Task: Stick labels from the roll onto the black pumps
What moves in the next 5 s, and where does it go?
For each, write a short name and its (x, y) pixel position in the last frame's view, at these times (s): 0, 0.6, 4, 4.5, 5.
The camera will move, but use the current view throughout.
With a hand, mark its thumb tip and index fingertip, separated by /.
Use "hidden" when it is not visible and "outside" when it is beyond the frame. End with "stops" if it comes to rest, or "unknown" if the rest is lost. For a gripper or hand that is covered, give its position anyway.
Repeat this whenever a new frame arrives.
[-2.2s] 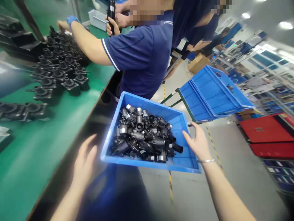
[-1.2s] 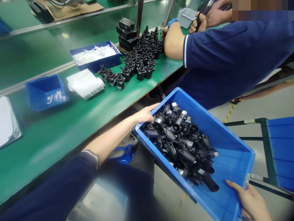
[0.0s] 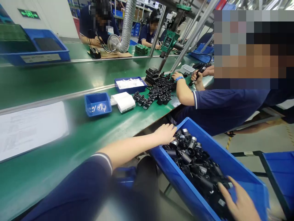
large blue crate of pumps: (207, 172) (195, 185) (186, 150) stops
small blue bin: (98, 104) (98, 104) (98, 104) (98, 103) (75, 112)
white label roll: (123, 102) (123, 102) (123, 102) (121, 100) (106, 100)
left hand: (175, 137)/(176, 127) (140, 133)/(148, 130) (59, 189)/(62, 180) (97, 120)/(99, 113) (70, 128)/(73, 129)
right hand: (210, 184)/(213, 172) (180, 181)/(181, 187) (121, 118)/(115, 109) (120, 100)/(119, 90) (105, 102)/(106, 95)

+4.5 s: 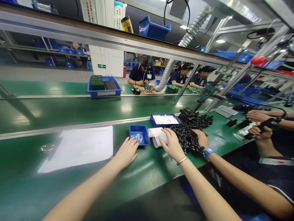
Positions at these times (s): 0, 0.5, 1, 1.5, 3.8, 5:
small blue bin: (139, 135) (120, 139) (111, 139) stops
white label roll: (158, 137) (144, 133) (144, 135) stops
black pump: hidden (163, 142) (159, 147) (175, 156) (169, 135) hidden
left hand: (136, 152)/(139, 146) (115, 153)/(116, 154) (109, 151)/(109, 152) (155, 163)/(162, 155) (168, 140)/(171, 136) (145, 131)/(143, 122)
right hand: (160, 139)/(161, 130) (144, 136)/(146, 129) (160, 146)/(158, 135) (175, 160)/(176, 149) outside (244, 214)/(238, 206)

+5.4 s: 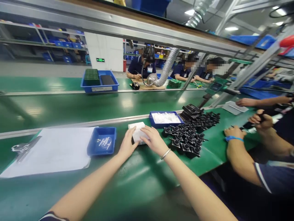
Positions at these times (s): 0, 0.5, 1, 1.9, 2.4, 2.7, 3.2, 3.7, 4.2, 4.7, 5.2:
small blue bin: (102, 141) (102, 141) (102, 141) (102, 141) (102, 141) (101, 140) (58, 145) (51, 146) stops
white label roll: (138, 133) (138, 134) (138, 134) (132, 129) (129, 128) (126, 128) (103, 131) (100, 135) stops
clipboard with papers: (53, 151) (53, 151) (53, 151) (50, 146) outside stops
bunch of black pumps: (185, 139) (185, 139) (185, 139) (185, 139) (185, 139) (185, 139) (185, 139) (185, 139) (185, 139) (179, 141) (141, 140)
left hand: (138, 141)/(136, 127) (137, 141)/(131, 126) (138, 145)/(134, 127) (89, 150)/(92, 137) (80, 144)/(80, 131) (90, 145)/(95, 129) (42, 151)/(51, 133) (92, 150)/(94, 134) (178, 155)/(181, 132) (181, 158)/(179, 139) (136, 155)/(141, 137)
right hand: (141, 138)/(138, 131) (136, 134)/(137, 135) (148, 134)/(152, 124) (130, 129)/(138, 121) (127, 128)/(134, 120) (125, 128)/(132, 120) (104, 130)/(110, 121) (150, 127)/(159, 114) (199, 133)/(208, 125) (186, 136)/(194, 128) (148, 133)/(154, 123)

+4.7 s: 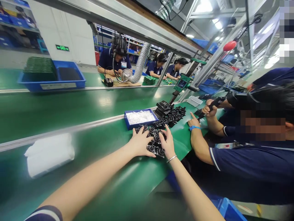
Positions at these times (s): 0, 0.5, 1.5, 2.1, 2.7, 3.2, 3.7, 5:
bunch of black pumps: (154, 140) (113, 148) (99, 146) stops
black pump: hidden hidden hidden outside (35, 211) (40, 210) stops
small white label: hidden hidden (130, 141) (65, 186) (38, 215) outside outside (40, 220)
left hand: (155, 158)/(154, 138) (106, 169)/(112, 145) (113, 190)/(114, 180) outside/(57, 192) (30, 208)/(51, 181) (27, 207)/(56, 183) (31, 207)/(57, 184) (37, 214)/(51, 185)
right hand: (160, 133)/(166, 125) (120, 138)/(126, 126) (132, 142)/(134, 143) (67, 186)/(73, 185) (40, 212)/(49, 198) (32, 219)/(50, 210) (33, 220)/(52, 210) (41, 214)/(58, 205)

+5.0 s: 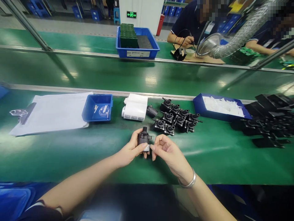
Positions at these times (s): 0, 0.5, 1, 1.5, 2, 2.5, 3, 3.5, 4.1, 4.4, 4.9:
white label roll: (135, 107) (135, 107) (135, 107) (135, 107) (135, 107) (137, 108) (133, 114) (135, 124) stops
black pump: (145, 141) (141, 138) (148, 144) (181, 150) (194, 145) stops
left hand: (146, 143)/(144, 130) (144, 136)/(144, 130) (143, 141)/(148, 134) (149, 148)/(154, 133) (114, 111)/(114, 101) (131, 121)/(136, 109) (128, 127)/(129, 125) (131, 128)/(130, 128) (131, 129)/(130, 129) (131, 129)/(129, 131) (129, 126)/(127, 130)
right hand: (151, 145)/(157, 146) (154, 137)/(154, 133) (150, 150)/(148, 135) (172, 152)/(176, 143) (194, 148)/(202, 136) (147, 137)/(145, 123) (137, 129)/(135, 128) (137, 129)/(138, 131) (138, 130)/(138, 131) (139, 129)/(141, 135) (139, 128)/(140, 130)

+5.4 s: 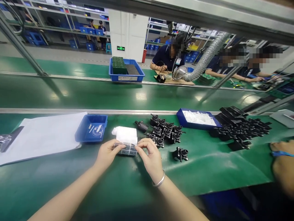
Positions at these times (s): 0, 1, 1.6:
small white label: hidden (135, 151) (124, 169)
left hand: (124, 145)/(122, 149) (127, 147)/(128, 144) (124, 148)/(126, 151)
right hand: (138, 147)/(137, 149) (137, 147)/(141, 133) (126, 147)/(138, 129)

